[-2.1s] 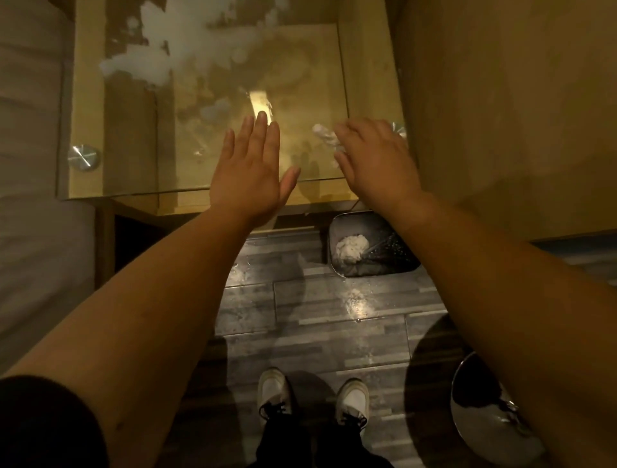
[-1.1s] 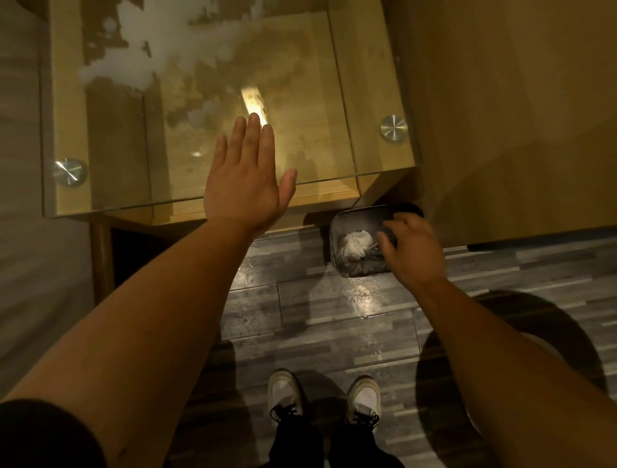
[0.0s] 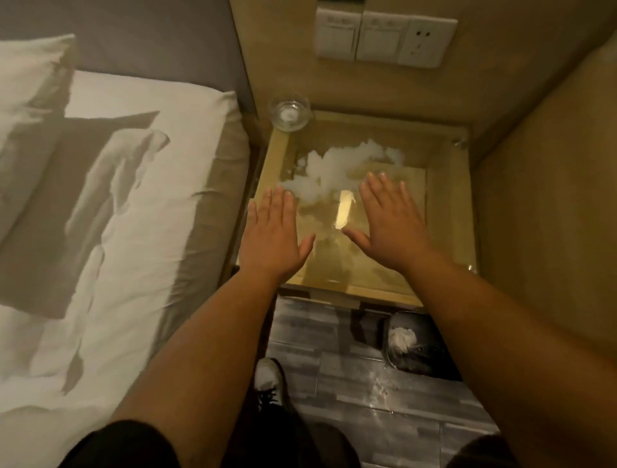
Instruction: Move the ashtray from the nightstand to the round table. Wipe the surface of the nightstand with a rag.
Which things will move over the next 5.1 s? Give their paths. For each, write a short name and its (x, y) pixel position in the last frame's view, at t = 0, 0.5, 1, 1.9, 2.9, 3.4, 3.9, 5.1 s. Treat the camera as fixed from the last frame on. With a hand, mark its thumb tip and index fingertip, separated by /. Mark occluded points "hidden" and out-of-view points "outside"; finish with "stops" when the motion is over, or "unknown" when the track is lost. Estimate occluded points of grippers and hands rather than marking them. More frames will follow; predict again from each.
round clear glass ashtray: (290, 113) (290, 113) (290, 113) (383, 98) outside outside outside outside
left hand: (312, 231)/(285, 190) (278, 165)/(258, 130) (290, 128)/(272, 102) (373, 123)/(370, 70) outside outside outside outside
right hand: (345, 225)/(365, 182) (295, 164)/(320, 130) (291, 130)/(311, 93) (367, 125)/(416, 74) outside outside outside outside

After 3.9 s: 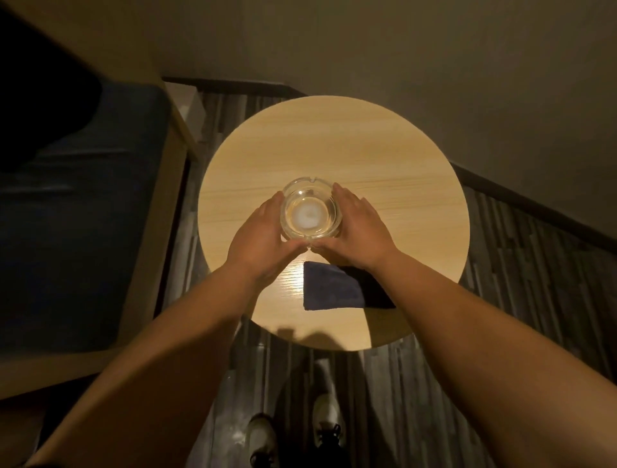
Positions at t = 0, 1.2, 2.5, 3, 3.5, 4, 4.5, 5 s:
dark blue rag: (345, 287) (353, 280) outside outside outside outside outside outside
left hand: (316, 240)/(294, 192) (376, 305)/(370, 257) outside outside outside outside outside outside
right hand: (304, 242)/(332, 183) (424, 242)/(449, 200) outside outside outside outside outside outside

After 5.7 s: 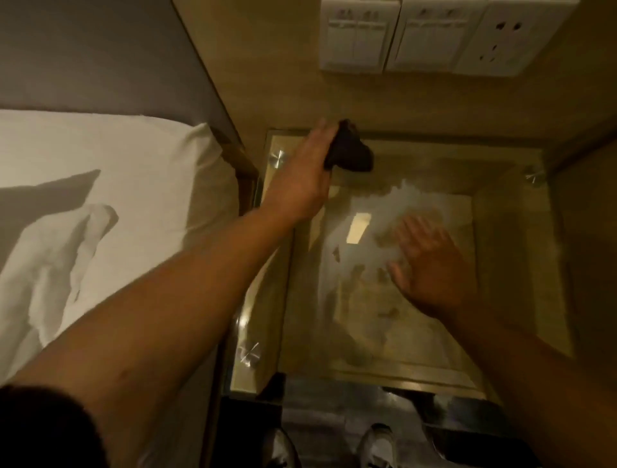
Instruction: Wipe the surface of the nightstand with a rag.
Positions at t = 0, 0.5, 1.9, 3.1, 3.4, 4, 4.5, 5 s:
dark blue rag: (342, 151) (363, 176) (395, 284) (392, 369) (410, 424) (449, 157) (440, 281) (419, 386)
left hand: (326, 166)/(329, 120) (368, 198)/(365, 163) (382, 291)/(397, 250) (385, 411)/(404, 362) (390, 430)/(421, 398) (457, 182)/(454, 145) (449, 323)/(443, 271) (407, 413)/(433, 380)
right hand: (390, 263)/(399, 229) (397, 263)/(401, 229) (445, 282)/(455, 251) (459, 287)/(464, 252) (499, 302)/(509, 272) (498, 303)/(505, 274) (508, 304)/(507, 273) (508, 304)/(509, 269)

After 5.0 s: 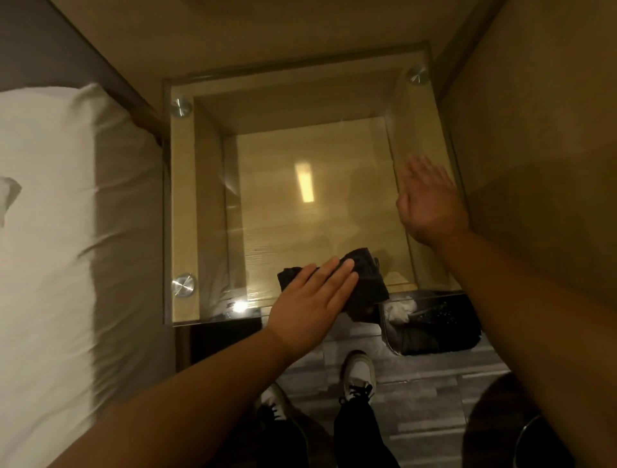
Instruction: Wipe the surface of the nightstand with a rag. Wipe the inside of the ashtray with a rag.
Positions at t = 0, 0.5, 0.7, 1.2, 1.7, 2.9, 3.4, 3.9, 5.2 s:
dark blue rag: (339, 280) (372, 282) (385, 104) (395, 78) (417, 230) outside outside outside outside
left hand: (333, 304)/(349, 271) (356, 290)/(377, 251) (371, 113)/(380, 78) (409, 100)/(404, 65) (445, 282)/(434, 222) outside outside outside outside
right hand: (402, 191)/(403, 163) (416, 198)/(421, 174) (416, 200)/(419, 178) (430, 189)/(431, 164) (504, 189)/(509, 169) outside outside outside outside

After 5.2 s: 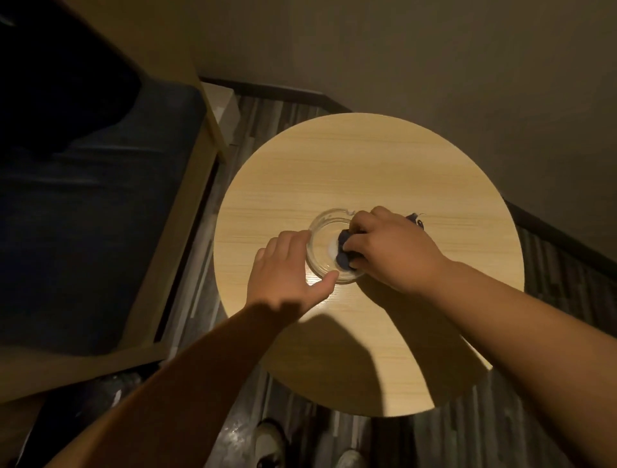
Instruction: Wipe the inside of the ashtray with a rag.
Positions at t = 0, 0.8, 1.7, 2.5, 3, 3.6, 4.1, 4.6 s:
round clear glass ashtray: (336, 246) (340, 243) (345, 250) stops
dark blue rag: (353, 247) (349, 254) (353, 256) (351, 250) (396, 221) (378, 293) (392, 249) (391, 265)
left hand: (332, 270)/(307, 232) (333, 270)/(307, 237) (335, 274)/(311, 240) (335, 275)/(312, 240) (336, 275)/(312, 240) (336, 274)/(311, 241) (318, 213)/(303, 188) (327, 216)/(322, 215)
right hand: (353, 260)/(349, 250) (350, 254)/(347, 250) (355, 256)/(354, 248) (356, 254)/(356, 249) (380, 195)/(382, 195) (389, 254)/(382, 274) (366, 222)/(365, 218) (377, 233)/(378, 248)

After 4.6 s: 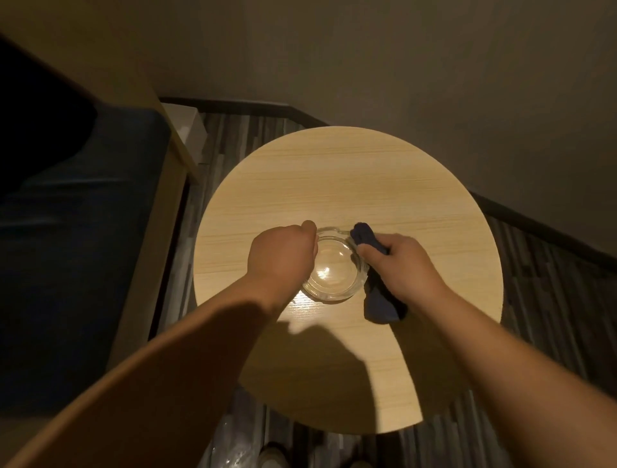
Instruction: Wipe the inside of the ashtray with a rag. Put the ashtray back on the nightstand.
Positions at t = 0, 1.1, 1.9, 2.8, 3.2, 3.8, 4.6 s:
round clear glass ashtray: (332, 264) (340, 272) (346, 276) (355, 280) (353, 282) (353, 286) (328, 288)
dark blue rag: (377, 277) (393, 296) (399, 275) (410, 282) (399, 324) (444, 275) (476, 312)
left hand: (307, 234)/(303, 233) (311, 246)/(307, 243) (316, 252)/(312, 244) (322, 257)/(321, 246) (327, 256)/(321, 249) (337, 252)/(324, 258) (323, 336)/(286, 244)
right hand: (360, 246)/(363, 261) (373, 264)/(382, 284) (358, 244)/(348, 238) (368, 249)/(364, 252) (393, 287)/(388, 286) (407, 293)/(431, 254) (326, 342)/(360, 238)

